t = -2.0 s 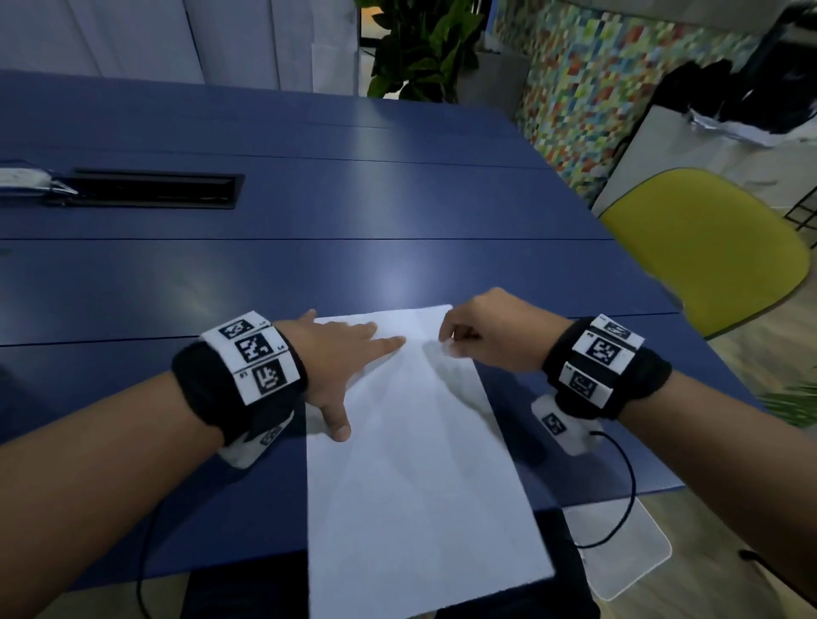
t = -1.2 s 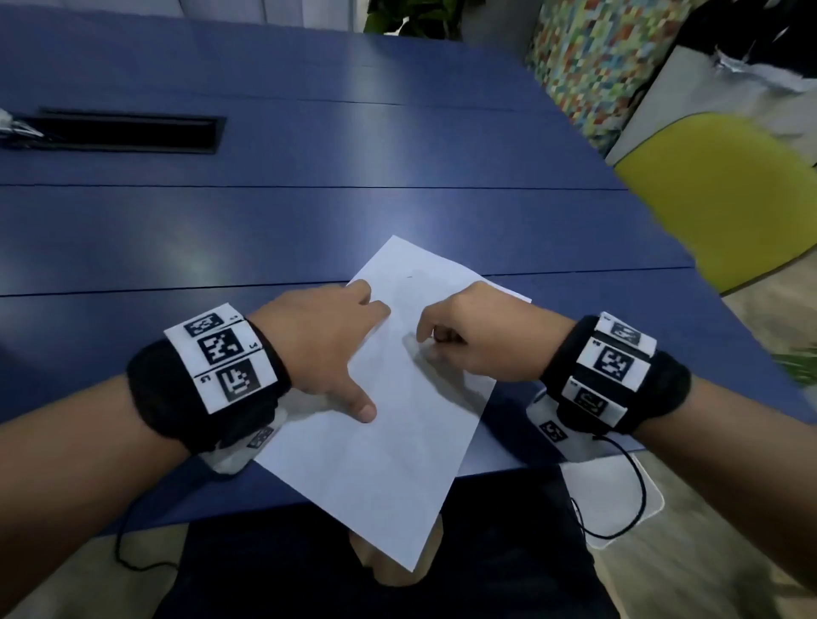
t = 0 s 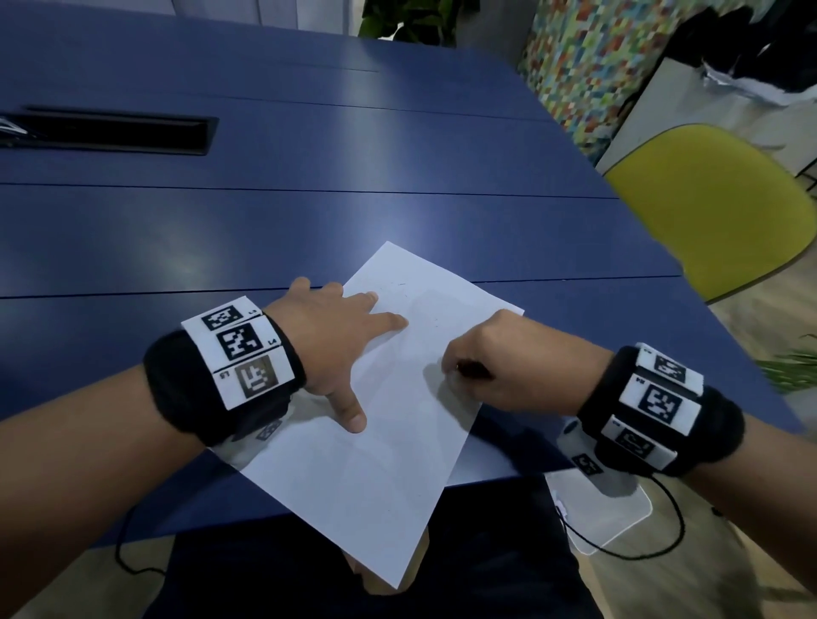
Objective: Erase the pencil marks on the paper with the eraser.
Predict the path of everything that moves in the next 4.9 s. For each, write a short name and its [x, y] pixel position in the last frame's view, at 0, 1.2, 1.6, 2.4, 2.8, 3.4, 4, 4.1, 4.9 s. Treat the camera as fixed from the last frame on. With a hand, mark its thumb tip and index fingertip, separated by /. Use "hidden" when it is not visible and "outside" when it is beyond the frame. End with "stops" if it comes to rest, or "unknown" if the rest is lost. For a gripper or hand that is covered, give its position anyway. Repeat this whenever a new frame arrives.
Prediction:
white sheet of paper: [377, 396] [377, 396] [377, 396] [392, 392] [401, 383] [411, 376] [410, 371] [409, 367] [416, 369]
small white eraser: [451, 375] [450, 400] [443, 375] [426, 351] [437, 378] [452, 380] [435, 384] [440, 377] [478, 313]
left hand: [362, 429]/[405, 315] [363, 428]/[405, 316] [364, 425]/[405, 314] [366, 437]/[382, 314] [378, 414]/[380, 298] [354, 422]/[374, 312] [347, 425]/[330, 332] [346, 424]/[326, 337] [351, 377]/[359, 316]
right hand: [460, 371]/[451, 377] [459, 396]/[457, 402] [457, 371]/[450, 377] [437, 348]/[436, 356] [443, 374]/[440, 380] [467, 377]/[461, 387] [440, 382]/[438, 385] [442, 374]/[443, 380] [477, 312]/[481, 311]

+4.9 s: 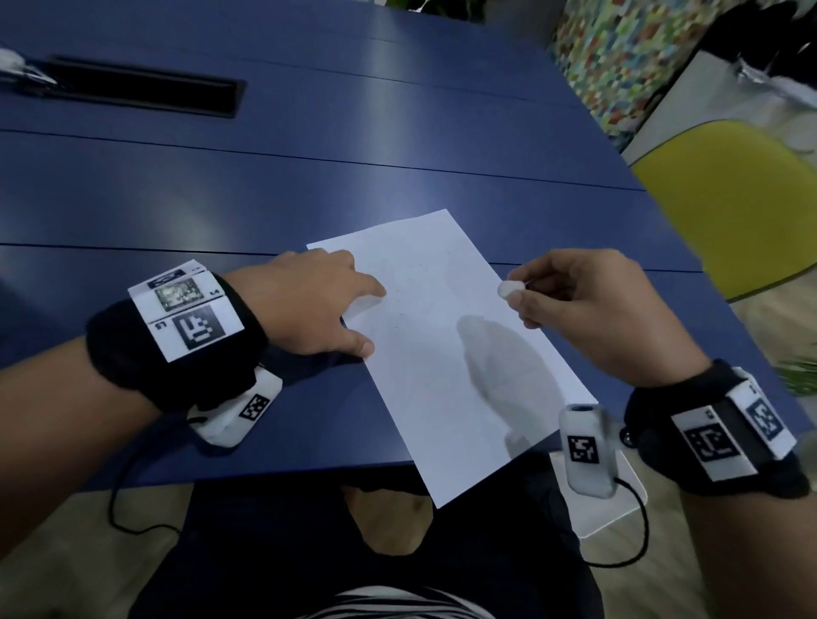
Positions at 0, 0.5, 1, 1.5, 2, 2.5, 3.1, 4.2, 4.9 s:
small white eraser: [511, 290] [411, 343] [392, 358] [408, 343] [426, 331] [477, 315] [398, 346] [435, 329] [429, 348]
left hand: [378, 346]/[386, 288] [377, 352]/[398, 286] [379, 358]/[398, 289] [378, 353]/[399, 286] [377, 351]/[401, 283] [367, 348]/[402, 281] [364, 353]/[414, 285] stops
right hand: [510, 288]/[514, 288] [418, 345]/[412, 345] [404, 357]/[404, 363] [423, 342]/[416, 343] [434, 329]/[427, 330] [479, 311]/[480, 315] [418, 347]/[409, 351] [453, 327]/[450, 338] [449, 346]/[452, 349]

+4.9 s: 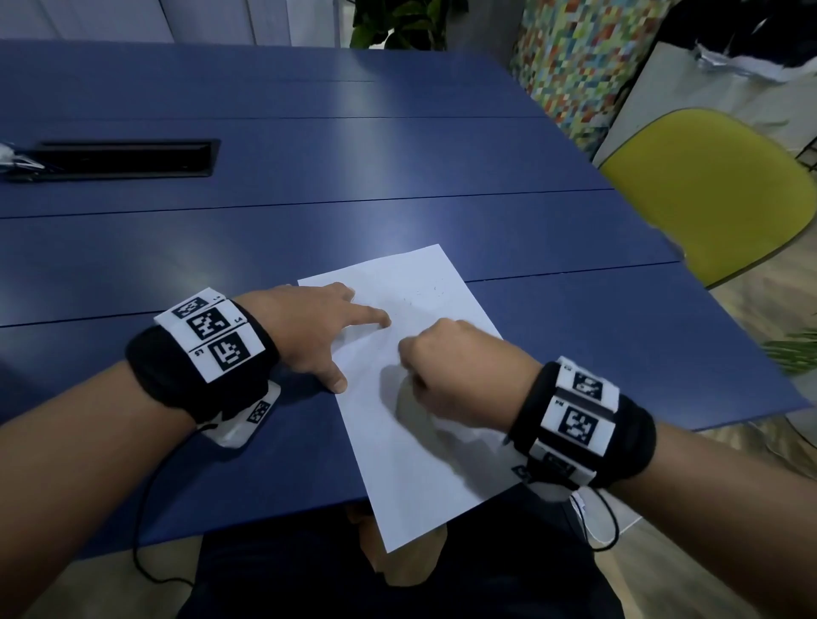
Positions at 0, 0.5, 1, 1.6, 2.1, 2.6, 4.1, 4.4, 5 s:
small white eraser: [408, 375] [405, 390] [487, 421] [418, 376] [446, 363] [449, 361] [472, 401] [449, 379] [458, 355]
left hand: [348, 388]/[391, 314] [347, 388]/[392, 315] [364, 407]/[402, 332] [363, 429]/[412, 316] [366, 428]/[412, 314] [365, 430]/[412, 315] [400, 442]/[423, 320] stops
right hand: [428, 371]/[431, 374] [423, 392]/[418, 399] [494, 417]/[496, 425] [432, 374]/[431, 382] [460, 360]/[457, 371] [463, 361]/[457, 371] [478, 399]/[474, 403] [464, 373]/[456, 383] [470, 353]/[467, 363]

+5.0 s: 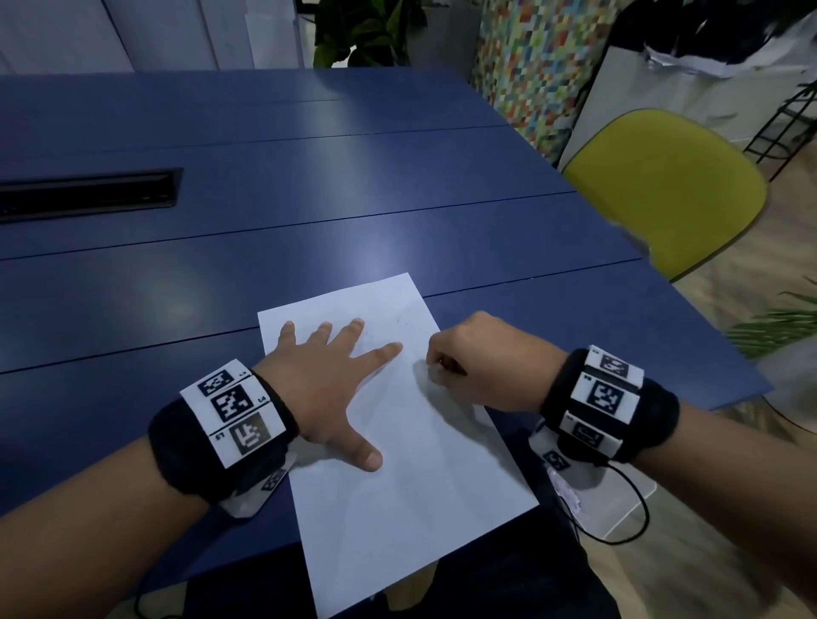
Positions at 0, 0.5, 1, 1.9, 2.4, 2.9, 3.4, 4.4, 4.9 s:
white sheet of paper: [382, 426] [382, 426] [382, 426] [382, 426] [382, 426] [376, 419] [380, 410] [384, 424] [384, 424]
small white eraser: [433, 370] [416, 407] [430, 373] [428, 383] [477, 321] [458, 435] [408, 428] [402, 457] [432, 419]
left hand: [379, 463]/[399, 336] [379, 463]/[399, 336] [379, 462]/[398, 336] [379, 461]/[398, 335] [381, 464]/[396, 322] [319, 459]/[366, 364] [353, 445]/[371, 366] [350, 450]/[381, 363] [349, 449]/[380, 362]
right hand: [444, 366]/[443, 377] [436, 407]/[429, 416] [442, 370]/[440, 378] [444, 381]/[440, 389] [473, 319]/[480, 322] [461, 437]/[453, 430] [414, 416]/[417, 423] [413, 459]/[416, 464] [438, 415]/[439, 425]

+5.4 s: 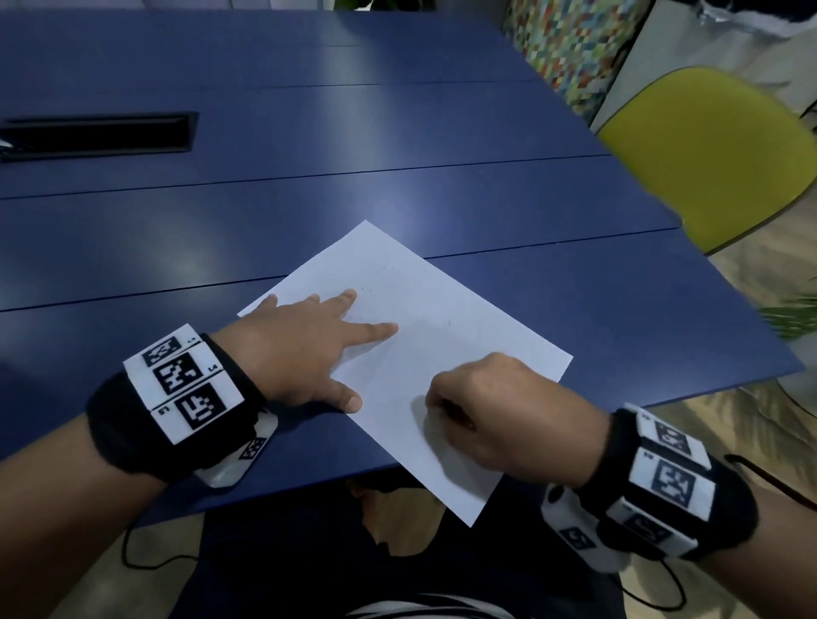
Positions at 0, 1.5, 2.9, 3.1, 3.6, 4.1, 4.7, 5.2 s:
white sheet of paper: [408, 359] [408, 359] [408, 359] [408, 359] [410, 384] stops
small white eraser: [431, 410] [418, 405] [443, 398] [473, 370] [516, 399] [480, 362] [495, 346] [474, 363]
left hand: [363, 402]/[398, 317] [376, 432]/[427, 325] [378, 427]/[430, 323] [377, 428]/[427, 324] [389, 402]/[440, 312] [403, 408]/[455, 318] [403, 407]/[454, 315] [413, 405]/[453, 310]
right hand: [447, 414]/[446, 421] [429, 407]/[430, 416] [460, 401]/[460, 413] [485, 373]/[483, 383] [517, 400]/[515, 407] [494, 362]/[490, 375] [501, 345]/[504, 356] [491, 364]/[486, 374]

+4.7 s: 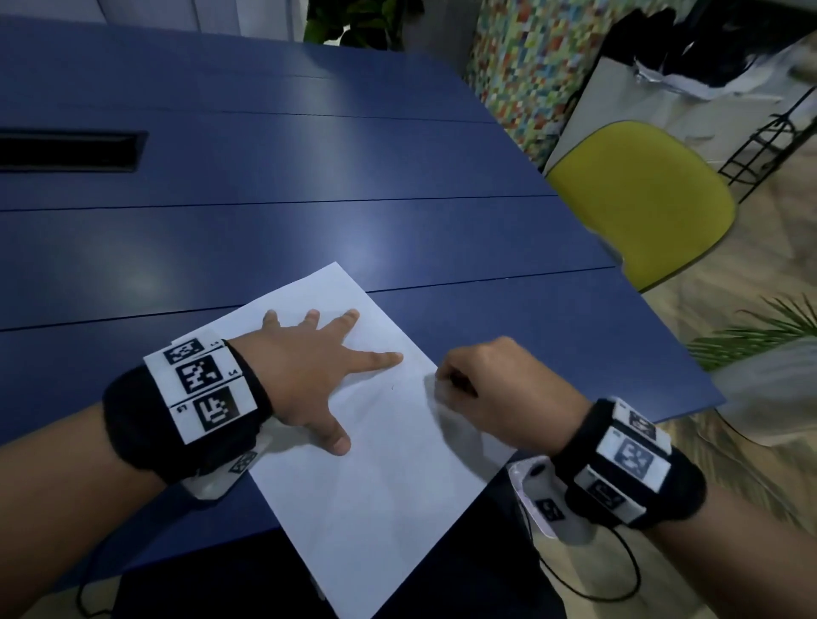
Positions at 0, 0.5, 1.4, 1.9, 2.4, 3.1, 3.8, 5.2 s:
white sheet of paper: [352, 420] [352, 420] [353, 396] [355, 387] [352, 386] [352, 386] [336, 410] [336, 412]
small white eraser: [440, 383] [419, 400] [395, 408] [424, 414] [378, 449] [405, 422] [464, 424] [454, 394]
left hand: [345, 447]/[401, 350] [355, 445]/[400, 345] [296, 417]/[376, 335] [322, 457]/[384, 355] [327, 476]/[385, 364] [324, 478]/[385, 365] [349, 438]/[402, 359] [356, 425]/[414, 364]
right hand: [446, 382]/[449, 392] [435, 401]/[431, 412] [402, 406]/[401, 420] [425, 415]/[420, 414] [388, 457]/[394, 467] [415, 423]/[415, 435] [463, 422]/[463, 430] [465, 393]/[465, 408]

